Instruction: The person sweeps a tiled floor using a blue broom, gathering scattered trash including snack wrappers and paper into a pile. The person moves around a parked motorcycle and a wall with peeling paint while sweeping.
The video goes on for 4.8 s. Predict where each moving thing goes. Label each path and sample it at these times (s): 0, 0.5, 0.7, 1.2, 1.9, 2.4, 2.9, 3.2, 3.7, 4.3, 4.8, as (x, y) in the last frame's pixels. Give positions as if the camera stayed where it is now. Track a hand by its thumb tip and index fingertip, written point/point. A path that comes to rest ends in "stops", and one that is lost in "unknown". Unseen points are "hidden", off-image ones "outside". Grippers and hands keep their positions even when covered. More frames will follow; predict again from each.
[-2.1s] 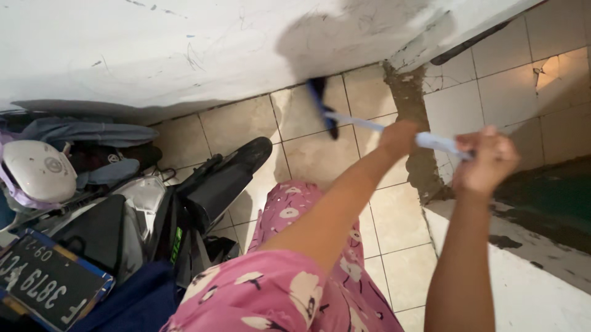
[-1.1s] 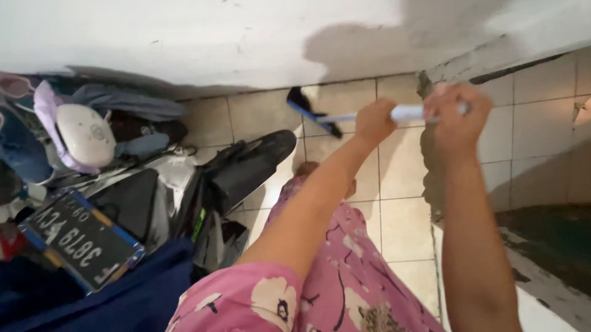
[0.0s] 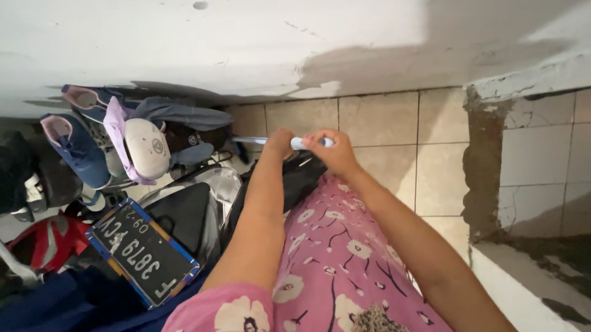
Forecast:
blue broom: (263, 141) (322, 135) (349, 140) (332, 125) (379, 140) (401, 161) (464, 186) (459, 197) (482, 204) (479, 187) (571, 202)
left hand: (291, 150)/(292, 145) (353, 144)/(356, 140) (383, 151)/(387, 151) (371, 131)/(370, 129) (419, 150)/(424, 147) (432, 170)/(436, 168) (464, 210)/(473, 212) (446, 216)/(451, 218) (472, 226)/(473, 229) (448, 202)/(451, 203) (515, 220)/(522, 218)
right hand: (310, 141)/(314, 146) (389, 137)/(384, 142) (434, 153)/(427, 161) (393, 144)/(399, 155) (466, 158)/(462, 168) (523, 186)/(511, 192) (559, 256)/(543, 265) (575, 289)/(548, 292) outside/(565, 305) (526, 262)/(502, 265) outside

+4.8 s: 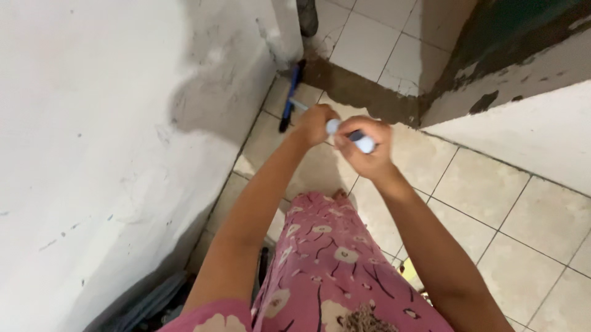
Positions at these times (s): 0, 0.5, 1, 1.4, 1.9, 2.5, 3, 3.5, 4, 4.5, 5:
blue broom: (301, 106) (361, 127) (345, 118) (396, 168) (297, 147) (382, 173) (294, 191) (446, 258) (373, 232) (336, 255) (467, 307)
left hand: (335, 128)/(337, 122) (362, 153)/(361, 151) (366, 156)/(360, 149) (425, 187)/(417, 185) (322, 164)/(318, 168) (420, 189)/(409, 195) (328, 203)/(316, 201) (473, 271)/(466, 267) (397, 234)/(394, 228) (365, 257)/(361, 254) (486, 318)/(481, 312)
right hand: (338, 136)/(343, 138) (356, 145)/(355, 154) (373, 145)/(370, 150) (447, 190)/(440, 194) (319, 190)/(318, 192) (454, 261)/(464, 245) (336, 221)/(338, 228) (514, 309)/(511, 322) (452, 301)/(452, 316) (391, 294)/(395, 303) outside

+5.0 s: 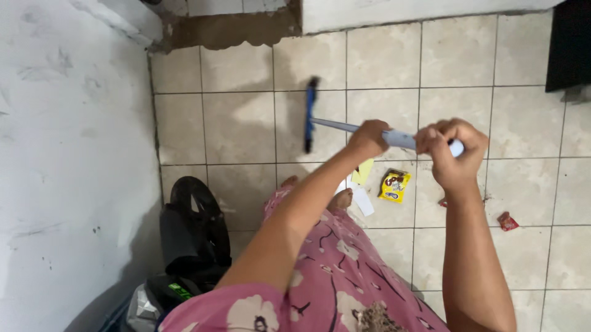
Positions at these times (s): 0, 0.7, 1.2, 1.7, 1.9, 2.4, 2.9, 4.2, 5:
blue broom: (345, 127) (423, 140) (330, 122) (428, 130) (437, 85) (397, 102) (462, 65) (550, 36) outside
left hand: (388, 138)/(384, 137) (455, 155)/(454, 152) (360, 127)/(354, 130) (459, 139)/(459, 137) (456, 108)/(456, 107) (423, 122)/(422, 117) (490, 94)/(490, 90) (566, 70)/(567, 65) outside
right hand: (426, 131)/(433, 151) (495, 146)/(501, 162) (389, 124)/(390, 137) (580, 127)/(554, 141) (575, 113)/(530, 118) (490, 81)/(478, 98) outside/(589, 69) outside outside

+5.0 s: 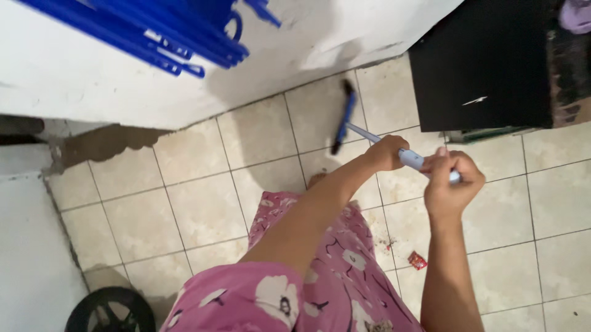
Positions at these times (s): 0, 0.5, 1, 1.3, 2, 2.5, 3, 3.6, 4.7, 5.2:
blue broom: (369, 136) (366, 119) (449, 100) (435, 102) (435, 125) (504, 205) (424, 158) (529, 260) (483, 264) (339, 245)
left hand: (404, 161)/(404, 157) (398, 148)/(395, 143) (476, 131)/(475, 125) (450, 133)/(452, 127) (443, 150)/(444, 147) (483, 201)/(485, 198) (434, 179)/(432, 175) (530, 273)/(526, 267) (500, 268)/(499, 262) (362, 238)/(360, 235)
right hand: (444, 149)/(438, 172) (428, 143)/(430, 158) (586, 109)/(580, 131) (515, 127)/(512, 139) (522, 159)/(508, 169) (573, 207)/(559, 218) (485, 212)/(476, 219) outside outside (400, 297)/(395, 303)

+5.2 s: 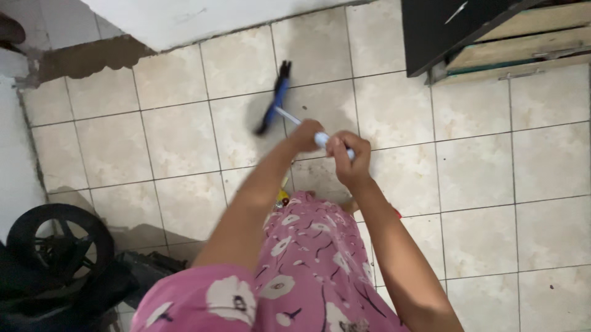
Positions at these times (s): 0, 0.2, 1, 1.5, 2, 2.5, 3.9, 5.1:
blue broom: (294, 120) (336, 139) (322, 149) (327, 128) (187, 172) (267, 181) (294, 204) (141, 237)
left hand: (326, 143)/(324, 140) (371, 164)/(369, 159) (367, 162)/(368, 160) (386, 135)/(385, 134) (244, 152)/(241, 152) (317, 162)/(315, 160) (345, 193)/(341, 191) (209, 206)/(209, 205)
right hand: (342, 139)/(337, 150) (377, 158)/(369, 167) (356, 158)/(359, 169) (368, 147)/(381, 151) (212, 155)/(218, 162) (305, 169)/(311, 181) (350, 252)/(354, 264) (176, 270)/(182, 273)

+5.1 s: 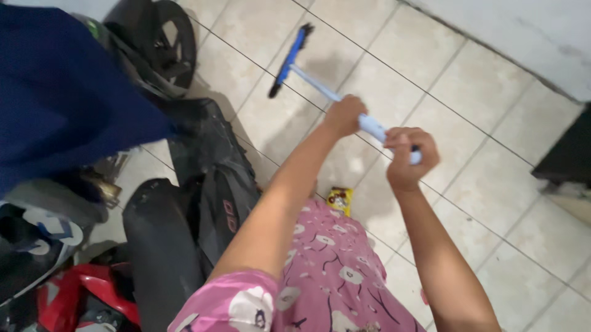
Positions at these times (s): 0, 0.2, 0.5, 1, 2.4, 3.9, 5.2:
blue broom: (325, 91) (261, 71) (217, 82) (254, 110) (234, 82) (381, 178) (274, 179)
left hand: (360, 121)/(360, 120) (301, 96)/(302, 92) (260, 102)/(259, 98) (293, 123)/(290, 123) (275, 109)/(274, 100) (394, 201)/(391, 197) (301, 192)/(301, 191)
right hand: (406, 134)/(403, 142) (322, 85)/(320, 92) (259, 76)/(262, 83) (288, 99)/(294, 106) (259, 92)/(266, 97) (434, 229)/(434, 241) (304, 220)/(309, 228)

